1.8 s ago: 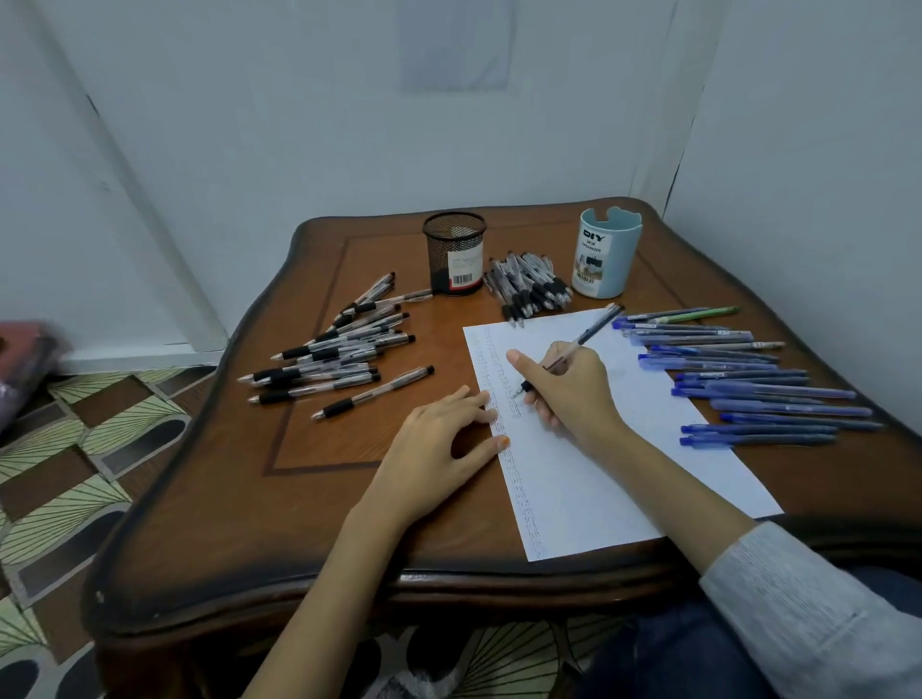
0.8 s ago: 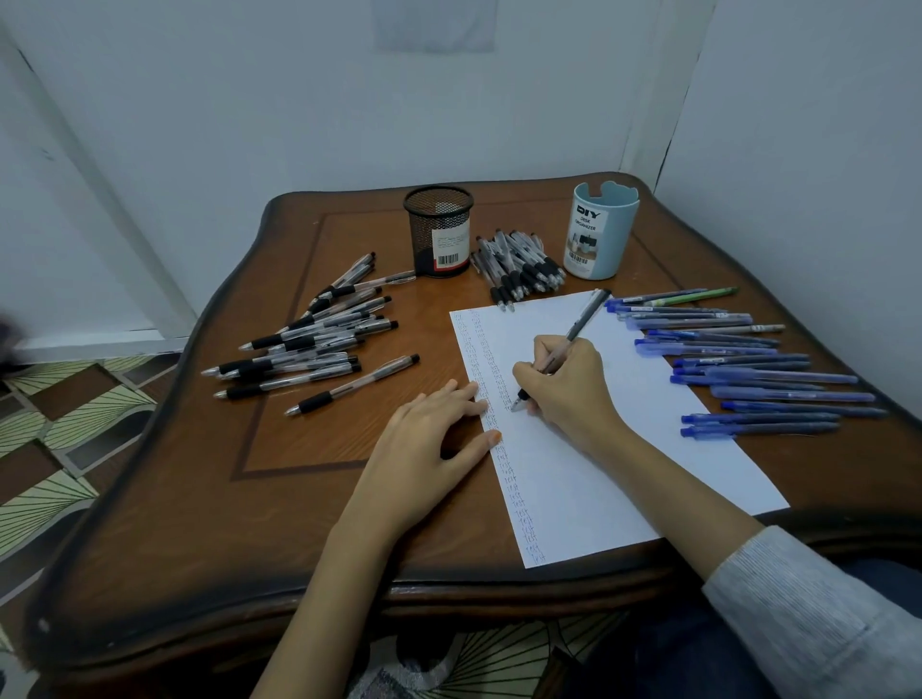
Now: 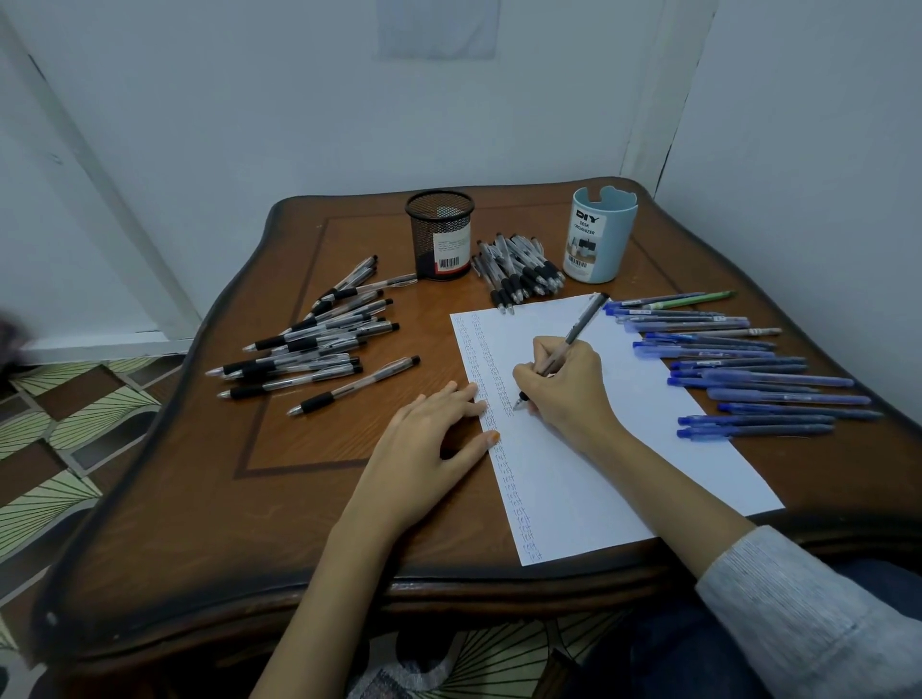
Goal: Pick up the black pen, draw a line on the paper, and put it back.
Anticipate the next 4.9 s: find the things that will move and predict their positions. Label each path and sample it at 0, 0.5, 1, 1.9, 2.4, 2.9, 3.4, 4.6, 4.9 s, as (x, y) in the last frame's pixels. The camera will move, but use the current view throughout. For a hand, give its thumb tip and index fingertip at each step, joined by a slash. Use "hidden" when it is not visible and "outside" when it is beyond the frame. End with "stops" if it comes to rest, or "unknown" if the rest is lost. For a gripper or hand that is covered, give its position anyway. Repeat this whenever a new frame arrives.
black-grip clear pen: (562, 350) (575, 345) (553, 356) (559, 369) (557, 368) (552, 293) (540, 263) hidden hidden
black-grip clear pen: (337, 310) (337, 310) (337, 310) (337, 310) (337, 310) (337, 310) (337, 310) (365, 309) (523, 268)
left hand: (496, 434)/(493, 395) (496, 434)/(491, 397) (495, 429)/(488, 381) (474, 405)/(479, 370) (476, 403)/(482, 366) (493, 409)/(486, 363) (495, 410)/(487, 360) (493, 412)/(479, 367) (496, 413)/(480, 370)
right hand: (523, 365)/(544, 378) (526, 349)/(545, 367) (547, 322)/(518, 329) (550, 332)/(523, 353) (548, 337)/(524, 361) (546, 288)/(546, 277) (531, 252)/(534, 258) (414, 283)/(412, 284) (524, 192)/(509, 199)

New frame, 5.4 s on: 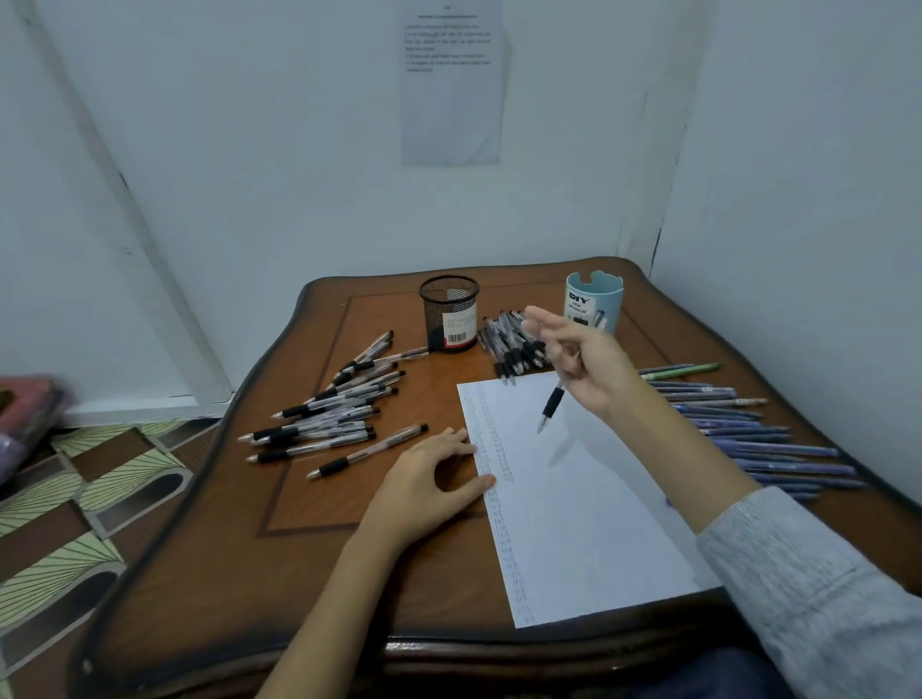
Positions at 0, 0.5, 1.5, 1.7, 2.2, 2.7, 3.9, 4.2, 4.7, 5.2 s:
black-grip clear pen: (569, 373) (567, 411) (553, 429) (553, 428) (553, 427) (557, 427) (552, 431) (548, 428) (528, 380) (525, 340)
left hand: (495, 482)/(483, 443) (507, 497)/(487, 443) (510, 508)/(494, 451) (510, 508)/(494, 451) (510, 507)/(494, 449) (510, 507)/(494, 449) (473, 467)/(486, 447) (475, 468)/(486, 447) (504, 489)/(491, 440) (503, 489)/(486, 432)
right hand: (543, 334)/(526, 320) (527, 390)/(527, 420) (514, 441)/(529, 455) (515, 444)/(533, 457) (515, 444)/(531, 456) (519, 442)/(537, 456) (543, 394)/(511, 410) (539, 399)/(512, 417) (525, 376)/(526, 367) (518, 328)/(524, 330)

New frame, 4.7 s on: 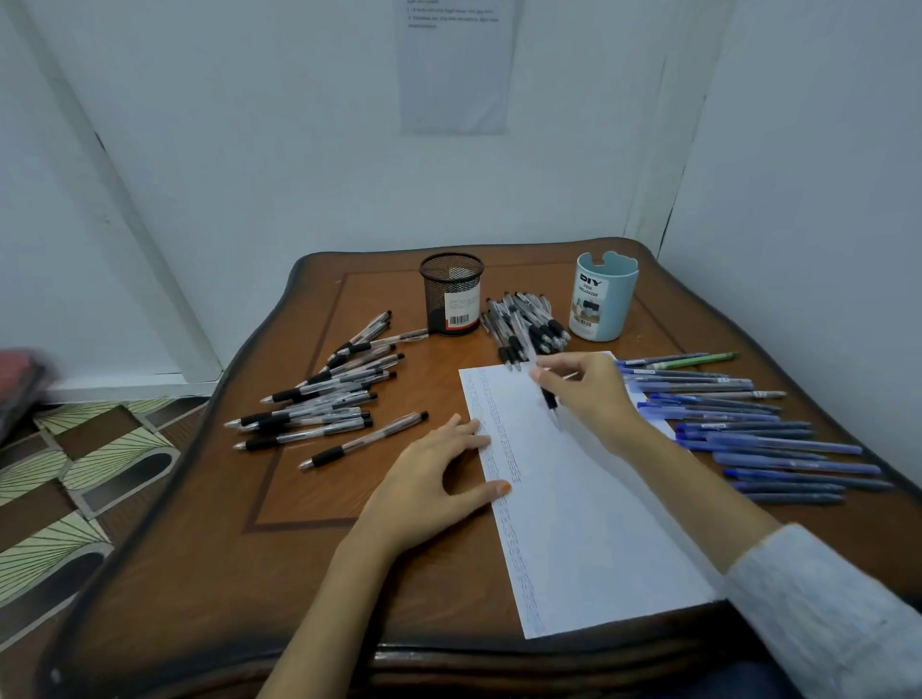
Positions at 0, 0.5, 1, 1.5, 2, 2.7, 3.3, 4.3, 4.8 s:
black-grip clear pen: (536, 368) (532, 324) hidden hidden hidden hidden hidden hidden hidden
black-grip clear pen: (386, 340) (386, 340) (389, 337) (400, 345) (482, 300) (561, 384) (582, 410) (566, 430) (570, 426)
right hand: (533, 363)/(533, 353) (524, 311)/(530, 313) (434, 335)/(423, 321) (424, 343)/(420, 338) (490, 257)/(481, 265) (528, 307)/(504, 332) (516, 393)/(535, 427) (528, 439)/(550, 455) (531, 436)/(550, 453)

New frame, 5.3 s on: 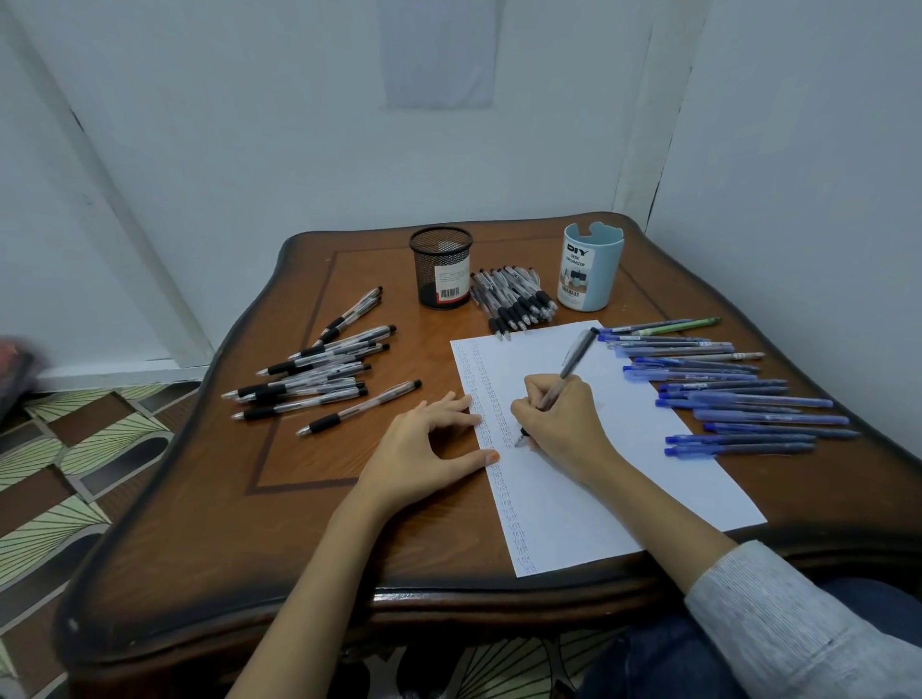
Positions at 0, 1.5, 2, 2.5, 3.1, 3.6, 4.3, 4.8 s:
black-grip clear pen: (558, 385) (528, 387) (533, 308) (524, 295) hidden hidden hidden hidden
black-grip clear pen: (360, 408) (360, 408) (360, 408) (360, 408) (360, 408) (375, 381) (544, 305) (574, 353)
left hand: (497, 454)/(487, 410) (496, 450)/(486, 407) (496, 445)/(484, 401) (497, 444)/(481, 397) (497, 444)/(479, 394) (495, 443)/(478, 394) (494, 451)/(476, 404) (496, 448)/(479, 406)
right hand: (523, 400)/(541, 413) (522, 382)/(501, 358) (533, 317)/(535, 297) (519, 286)/(522, 282) (422, 366)/(413, 359) (423, 351)/(417, 348) (536, 232)/(507, 253) (538, 307)/(504, 310)

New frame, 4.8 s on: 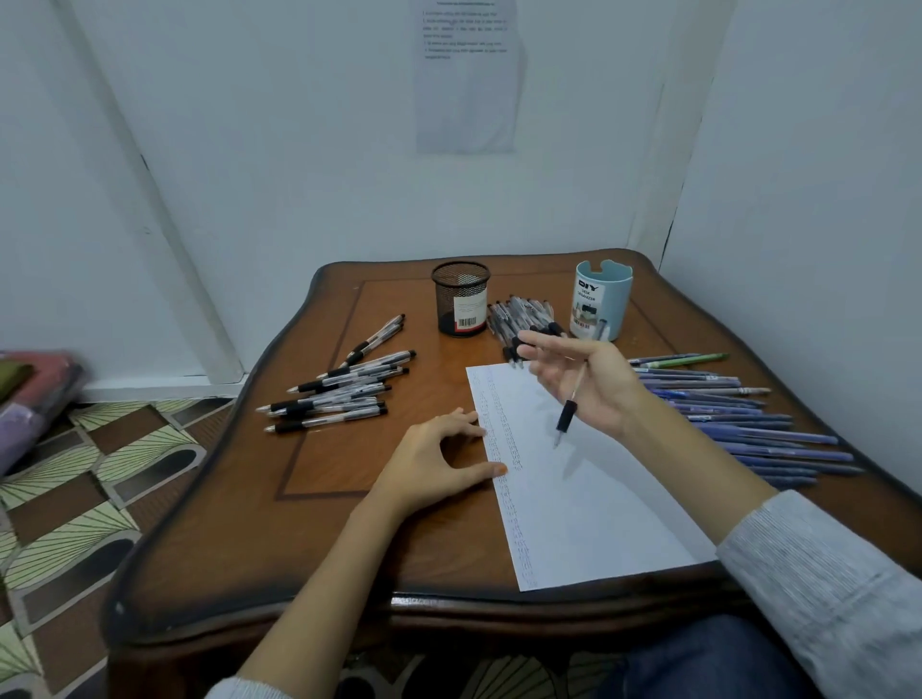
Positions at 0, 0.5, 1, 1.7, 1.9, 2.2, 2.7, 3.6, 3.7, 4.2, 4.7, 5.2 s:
black-grip clear pen: (579, 382) (571, 408) (564, 413) (562, 417) (561, 417) (564, 416) (566, 415) (561, 424) (559, 424) (553, 423) (550, 331) (538, 318)
left hand: (504, 469)/(491, 429) (503, 469)/(494, 431) (501, 466)/(497, 430) (500, 467)/(497, 427) (501, 468)/(496, 427) (501, 467)/(496, 427) (501, 467)/(497, 427) (490, 456)/(495, 430) (490, 456)/(495, 431) (498, 455)/(497, 424) stops
right hand: (547, 339)/(515, 341) (510, 398)/(532, 429) (521, 433)/(539, 448) (523, 435)/(540, 451) (525, 435)/(542, 450) (528, 438)/(545, 450) (526, 434)/(544, 449) (549, 385)/(523, 406) (549, 385)/(522, 407) (548, 397)/(512, 402) (544, 320)/(549, 316) (534, 306)/(540, 310)

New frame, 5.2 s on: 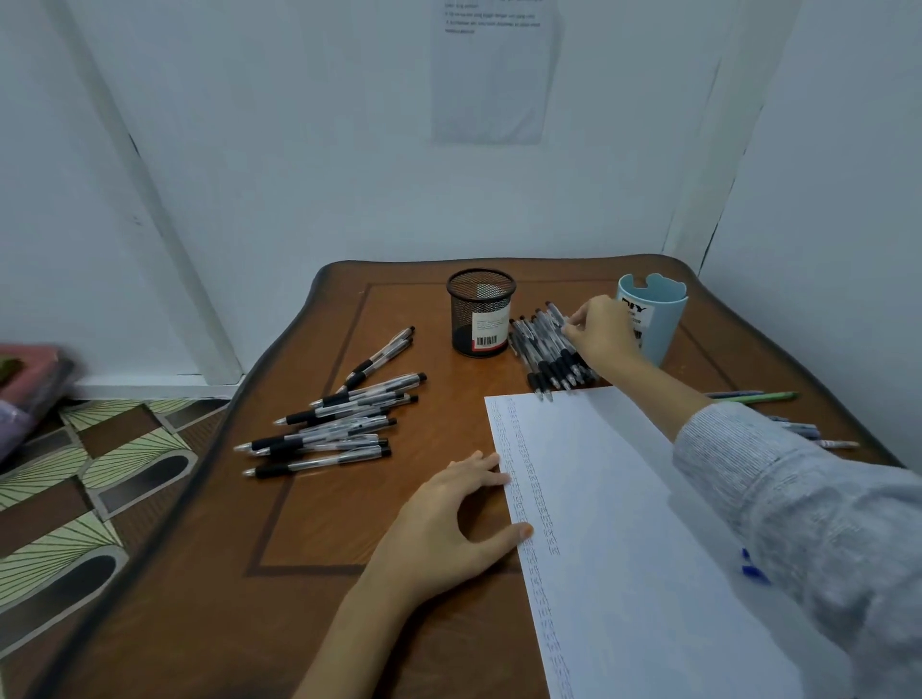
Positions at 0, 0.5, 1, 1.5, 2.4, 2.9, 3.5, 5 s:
black-grip clear pen: (317, 463) (317, 463) (317, 463) (313, 462) (511, 431) (632, 498) (636, 504) (650, 497)
left hand: (531, 529)/(516, 465) (515, 511)/(509, 478) (344, 527)/(341, 493) (351, 520)/(339, 485) (350, 529)/(349, 504) (503, 567)/(500, 526) (536, 599)/(531, 536) (543, 584)/(532, 540)
right hand: (566, 325)/(572, 330) (555, 358)/(541, 357) (424, 430)/(407, 422) (344, 454)/(344, 416) (530, 339)/(501, 363) (607, 378)/(579, 422) (585, 437)/(592, 501) (625, 427)/(571, 510)

